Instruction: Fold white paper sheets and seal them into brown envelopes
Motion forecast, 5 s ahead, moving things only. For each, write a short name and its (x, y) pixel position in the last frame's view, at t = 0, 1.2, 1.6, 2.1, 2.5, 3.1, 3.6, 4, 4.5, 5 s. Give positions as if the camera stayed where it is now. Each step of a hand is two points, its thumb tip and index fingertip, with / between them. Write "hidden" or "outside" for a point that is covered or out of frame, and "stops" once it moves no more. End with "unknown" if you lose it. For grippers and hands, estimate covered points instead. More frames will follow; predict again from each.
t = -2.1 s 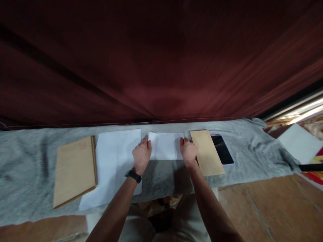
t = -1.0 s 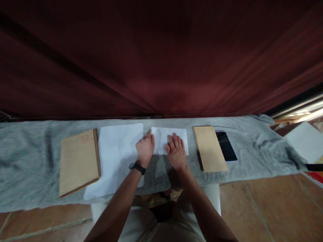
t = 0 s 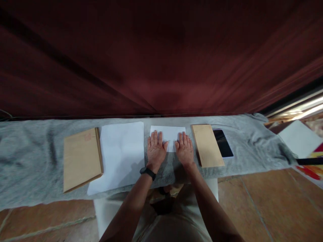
folded white paper sheet: (168, 138) (169, 139) (172, 136) (174, 154) stops
left hand: (166, 143)/(161, 133) (164, 144)/(162, 135) (157, 145)/(154, 135) (164, 170)/(163, 158) (161, 168)/(163, 159) (180, 157)/(174, 145) (170, 150)/(164, 139) (170, 150)/(164, 139) (173, 175)/(170, 160) (169, 175)/(168, 160)
right hand: (177, 143)/(180, 134) (175, 133)/(176, 128) (186, 133)/(184, 134) (186, 161)/(185, 163) (183, 166)/(182, 156) (175, 164)/(172, 152) (175, 164)/(176, 152) (180, 166)/(183, 153) (171, 156)/(169, 147) (174, 159)/(174, 147)

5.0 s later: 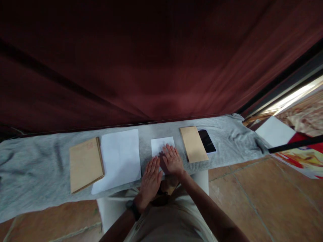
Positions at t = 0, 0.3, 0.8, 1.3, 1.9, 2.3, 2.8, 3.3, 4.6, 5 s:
left hand: (161, 172)/(160, 159) (166, 156)/(164, 147) (162, 177)/(165, 166) (159, 173)/(163, 168) (155, 163)/(154, 165) (154, 156)/(155, 157) (155, 147)/(155, 148) (155, 145)/(154, 146) (158, 151)/(159, 146) (162, 161)/(160, 151)
right hand: (166, 158)/(165, 148) (164, 168)/(163, 158) (176, 177)/(170, 167) (176, 172)/(170, 166) (178, 161)/(177, 165) (177, 156)/(177, 158) (176, 149)/(177, 150) (176, 147)/(178, 147) (165, 156)/(166, 146) (170, 156)/(172, 147)

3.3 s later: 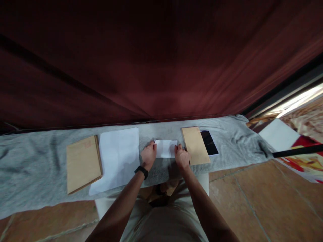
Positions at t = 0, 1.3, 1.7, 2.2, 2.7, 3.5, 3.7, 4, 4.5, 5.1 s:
folded white paper sheet: (166, 149) (165, 149) (165, 149) (165, 148) (166, 143) (165, 156) (162, 156) stops
left hand: (155, 145)/(154, 146) (158, 152)/(159, 146) (162, 162)/(160, 151) (164, 159)/(167, 152) (159, 149)/(160, 150) (153, 150)/(151, 147) (155, 159)/(152, 154) (153, 161)/(151, 154) (161, 164)/(161, 154) (163, 171)/(164, 160)
right hand: (177, 148)/(179, 148) (166, 157)/(167, 147) (170, 157)/(172, 147) (175, 156)/(176, 149) (181, 152)/(178, 148) (171, 158)/(171, 158) (169, 159)/(166, 161) (172, 168)/(168, 167) (166, 167)/(163, 157) (168, 169)/(169, 155)

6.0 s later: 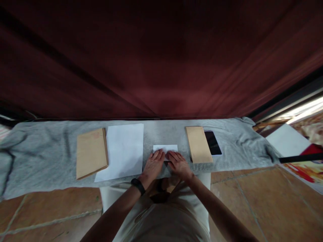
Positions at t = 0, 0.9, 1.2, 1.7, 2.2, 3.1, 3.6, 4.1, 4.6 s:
left hand: (159, 161)/(165, 154) (152, 164)/(161, 155) (159, 160)/(164, 152) (163, 156)/(160, 146) (157, 152)/(159, 144) (158, 170)/(163, 163) (162, 162)/(160, 151) (159, 162)/(161, 157) (158, 165)/(160, 163)
right hand: (171, 163)/(167, 156) (166, 163)/(163, 154) (163, 159)/(161, 150) (174, 155)/(174, 145) (176, 147)/(173, 146) (180, 166)/(173, 161) (168, 160)/(170, 150) (169, 161)/(174, 151) (165, 161)/(165, 151)

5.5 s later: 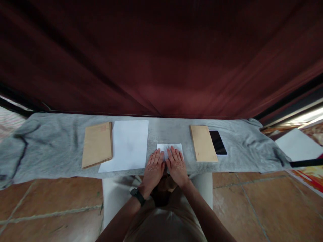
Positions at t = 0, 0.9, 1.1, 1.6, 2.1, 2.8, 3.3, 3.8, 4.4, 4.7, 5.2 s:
left hand: (162, 164)/(163, 153) (158, 169)/(163, 153) (158, 168)/(163, 155) (166, 158)/(166, 149) (125, 150)/(119, 141) (166, 167)/(166, 155) (169, 161)/(170, 151) (168, 162)/(170, 151) (162, 176)/(164, 160) (161, 176)/(165, 160) (159, 154)/(160, 145)
right hand: (169, 161)/(169, 150) (167, 168)/(163, 160) (168, 164)/(164, 159) (171, 158)/(169, 148) (168, 158)/(169, 148) (173, 157)/(176, 147) (176, 157)/(179, 147) (172, 157)/(173, 148) (178, 156)/(181, 147) (180, 151)/(181, 150) (180, 153)/(178, 154)

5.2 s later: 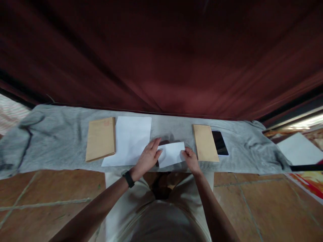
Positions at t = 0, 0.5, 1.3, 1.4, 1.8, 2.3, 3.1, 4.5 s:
folded white paper sheet: (171, 154) (171, 147) (171, 150) (172, 155) (172, 150) stops
left hand: (161, 151)/(162, 142) (163, 147)/(162, 151) (161, 143)/(163, 143) (163, 145)/(165, 144) (171, 162)/(174, 154) (171, 170)/(173, 157) (170, 157)/(170, 147) (172, 159)/(172, 149)
right hand: (182, 151)/(180, 153) (178, 151)/(178, 152) (182, 156)/(181, 157) (181, 157)/(180, 158) (180, 151)/(178, 152) (180, 154)/(181, 146) (175, 160)/(177, 150) (177, 160)/(181, 150)

